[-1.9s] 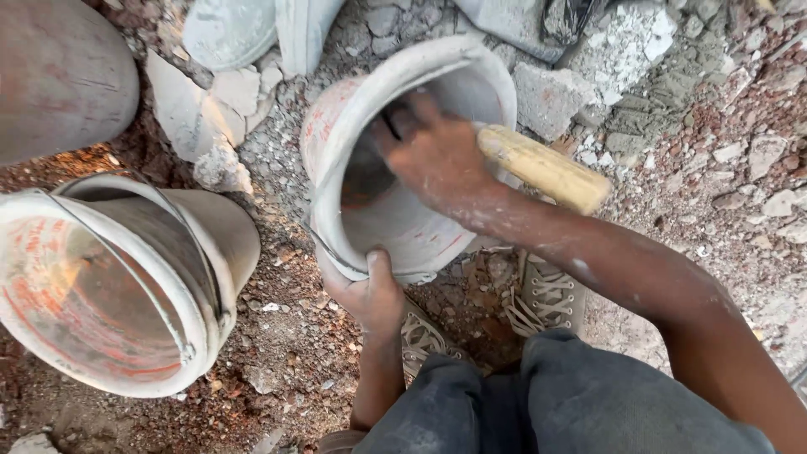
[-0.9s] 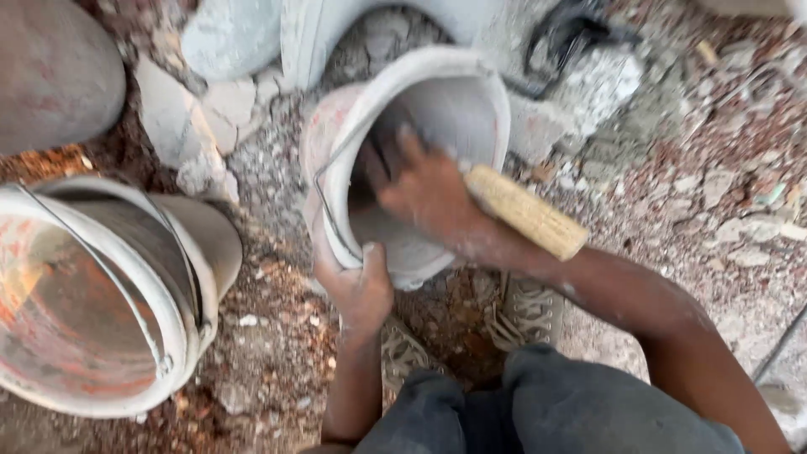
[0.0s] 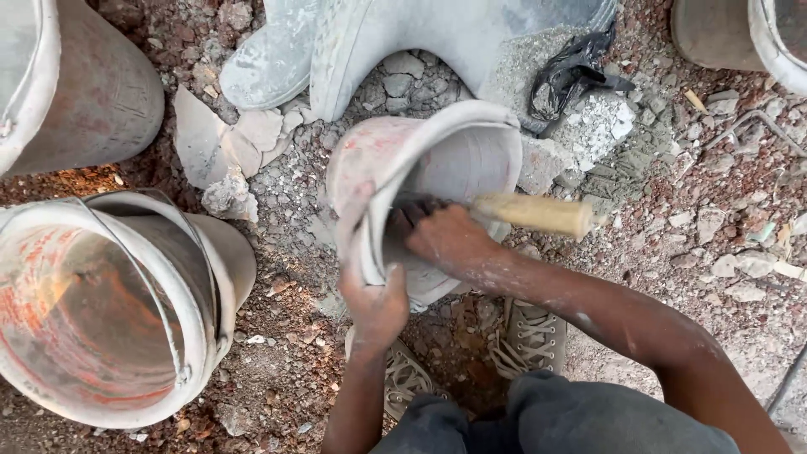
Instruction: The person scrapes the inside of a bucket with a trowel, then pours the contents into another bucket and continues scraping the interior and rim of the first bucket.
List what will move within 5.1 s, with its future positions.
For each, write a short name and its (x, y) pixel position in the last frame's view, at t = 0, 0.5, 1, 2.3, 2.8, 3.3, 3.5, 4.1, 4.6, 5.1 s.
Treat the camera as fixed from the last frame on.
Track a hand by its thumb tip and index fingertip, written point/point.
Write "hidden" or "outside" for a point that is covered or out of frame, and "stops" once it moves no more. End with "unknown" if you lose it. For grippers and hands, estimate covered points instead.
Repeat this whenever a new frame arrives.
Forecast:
cement-coated red bucket: (419, 195) (415, 188) (412, 180) (381, 183) (413, 188) (414, 191) (406, 189) (416, 184) (416, 181) (415, 177)
wooden-handled trowel: (477, 206) (466, 213) (449, 227) (423, 205) (433, 224) (432, 213) (411, 223) (415, 227) (409, 228) (415, 210)
left hand: (389, 265)/(365, 201) (387, 257)/(362, 192) (364, 246)/(329, 176) (354, 275)/(287, 248) (403, 284)/(343, 272) (397, 290)/(345, 273) (390, 291)/(330, 274) (395, 284)/(335, 262) (368, 270)/(326, 232) (363, 258)/(324, 208)
right hand: (438, 246)/(432, 238) (409, 244)/(403, 231) (393, 240)/(382, 207) (444, 241)/(418, 176) (420, 242)/(430, 186) (426, 251)/(416, 170) (417, 272)/(402, 196) (420, 263)/(386, 209) (428, 252)/(385, 213) (432, 226)/(391, 189)

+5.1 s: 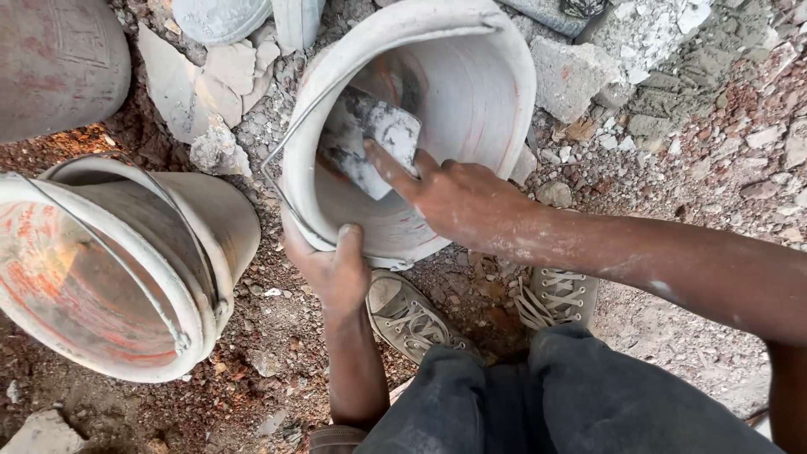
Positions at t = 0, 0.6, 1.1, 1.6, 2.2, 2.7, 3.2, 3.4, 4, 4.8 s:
cement-coated red bucket: (403, 130) (411, 124) (412, 117) (406, 108) (404, 102) (401, 97) (340, 96) (346, 147) (111, 154) (77, 325)
wooden-handled trowel: (406, 170) (437, 173) (453, 171) (459, 167) (446, 132) (429, 149) (661, 198) (680, 123) (652, 106) outside
left hand: (351, 229)/(302, 176) (348, 210)/(299, 131) (357, 204)/(320, 119) (370, 182)/(358, 101) (369, 170)/(338, 100) (355, 182)/(309, 111) (434, 213)/(440, 195) (453, 213)/(461, 183) (154, 348)/(65, 352) (275, 176)/(213, 170)
right hand: (428, 187)/(375, 148) (462, 197)/(413, 146) (465, 188)/(424, 140) (462, 186)/(431, 137) (443, 132)/(417, 85) (401, 155)/(370, 103) (630, 168)/(610, 141) (687, 135)/(669, 126) (656, 134)/(640, 104) outside

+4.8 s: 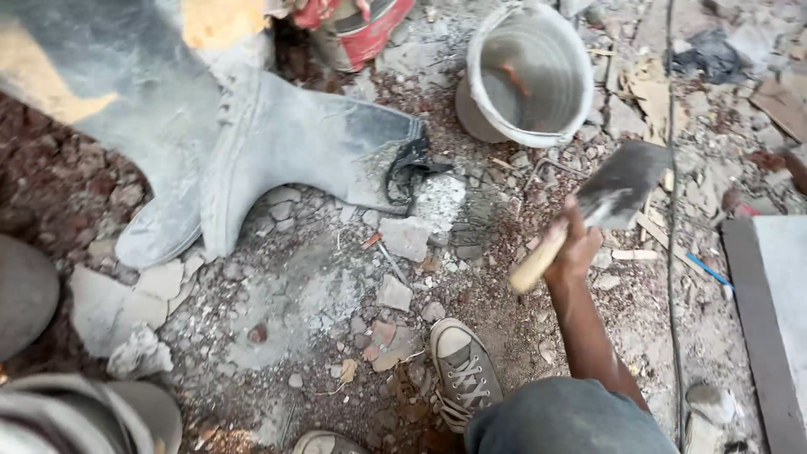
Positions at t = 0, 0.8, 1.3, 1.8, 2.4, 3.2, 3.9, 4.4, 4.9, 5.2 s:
wooden-handled trowel: (590, 214) (505, 199) (433, 283) (476, 236) (393, 313) (408, 300) (379, 284) (344, 374) (378, 279) (353, 295)
smaller cement-coated red bucket: (523, 78) (398, 177) (238, 338) (217, 328) (223, 329) (259, 322) (259, 325) (255, 311) (263, 322) (269, 324)
left hand: (173, 370)/(112, 378) (315, 352)/(286, 317) (245, 415)/(197, 373) (256, 400)/(256, 359) (195, 363)/(207, 318) (282, 385)/(279, 367) (297, 395)/(289, 382) (311, 388)/(287, 382) (321, 372)/(309, 368) (338, 369)/(320, 363)
right hand: (566, 204)/(562, 208) (475, 216)/(480, 216) (427, 289)/(429, 299) (459, 277)/(462, 256) (404, 354)/(394, 324) (425, 339)/(411, 309) (398, 319)/(397, 315) (378, 324)/(366, 322) (386, 298)/(384, 296) (387, 312)/(379, 316)

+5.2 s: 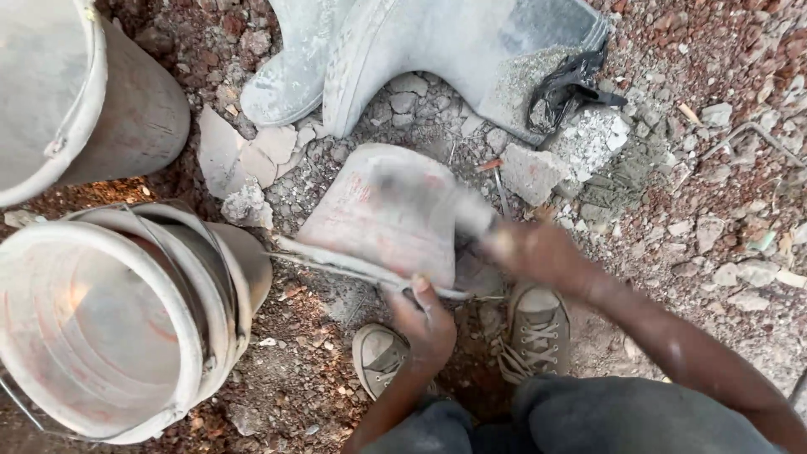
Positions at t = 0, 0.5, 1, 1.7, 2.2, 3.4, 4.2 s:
wooden-handled trowel: (464, 214) (520, 195) (451, 301) (472, 278) (515, 192) (469, 295) (477, 244)
left hand: (424, 282)/(407, 267) (443, 295)/(413, 274) (462, 292)/(439, 278) (456, 299)/(442, 275) (455, 302)/(435, 283) (463, 302)/(455, 289) (472, 304)/(471, 302)
right hand: (494, 248)/(482, 247) (515, 237)/(511, 238) (493, 286)/(488, 270) (518, 317)/(513, 337) (541, 264)/(529, 279) (507, 323)/(508, 325) (499, 279)/(496, 272)

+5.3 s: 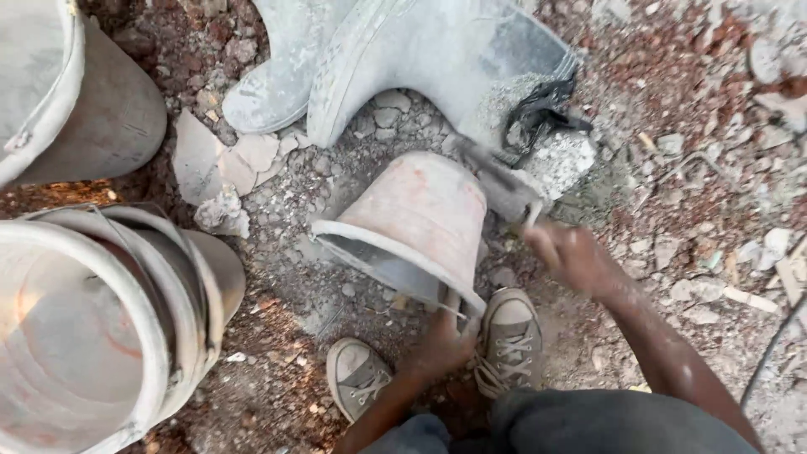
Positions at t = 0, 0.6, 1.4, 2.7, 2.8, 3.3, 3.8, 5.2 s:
wooden-handled trowel: (517, 202) (492, 288) (530, 212) (500, 207) (483, 245) (473, 278) (474, 305) (501, 199)
smaller cement-coated red bucket: (410, 230) (415, 230) (411, 237) (387, 237) stops
left hand: (478, 315)/(464, 285) (462, 295)/(447, 277) (466, 306)/(434, 270) (466, 317)/(443, 286) (465, 316)/(441, 285) (443, 308)/(402, 274) (386, 272)/(376, 256) (450, 308)/(428, 292)
right hand: (521, 255)/(519, 267) (512, 317)/(501, 319) (533, 267)/(530, 278) (512, 262)/(515, 278) (507, 281)/(510, 292) (494, 296)/(500, 311) (491, 319)/(487, 319) (511, 253)/(520, 271)

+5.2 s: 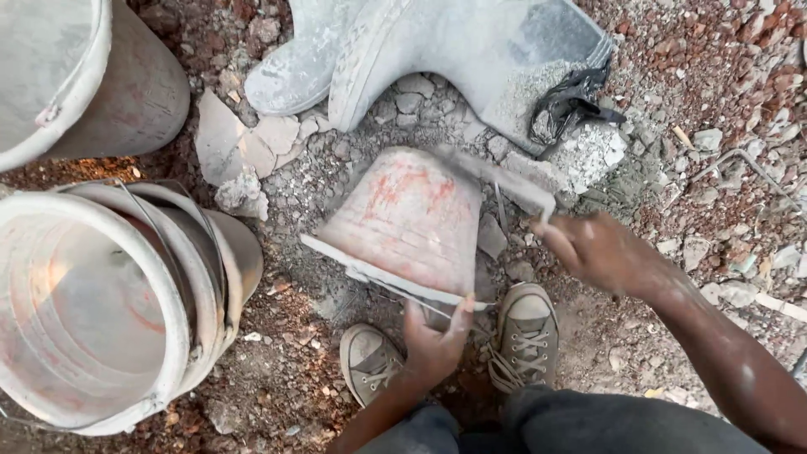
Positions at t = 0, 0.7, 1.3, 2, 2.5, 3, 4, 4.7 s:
wooden-handled trowel: (523, 195) (531, 190) (498, 311) (525, 203) (512, 227) (562, 223) (514, 197) (536, 194)
smaller cement-coated red bucket: (406, 227) (421, 220) (418, 230) (419, 226) (429, 227) (432, 226) (391, 214) (398, 214)
left hand: (465, 304)/(443, 287) (490, 303)/(463, 270) (441, 299)/(411, 258) (490, 308)/(462, 269) (507, 312)/(479, 270) (485, 294)/(448, 252) (436, 274)/(390, 237) (454, 281)/(419, 247)
right hand: (532, 252)/(540, 271) (537, 240)/(543, 261) (528, 336)/(536, 359) (550, 253)/(539, 251) (544, 260)/(537, 270) (573, 269)/(569, 292) (523, 248)/(526, 262) (539, 223)/(543, 251)

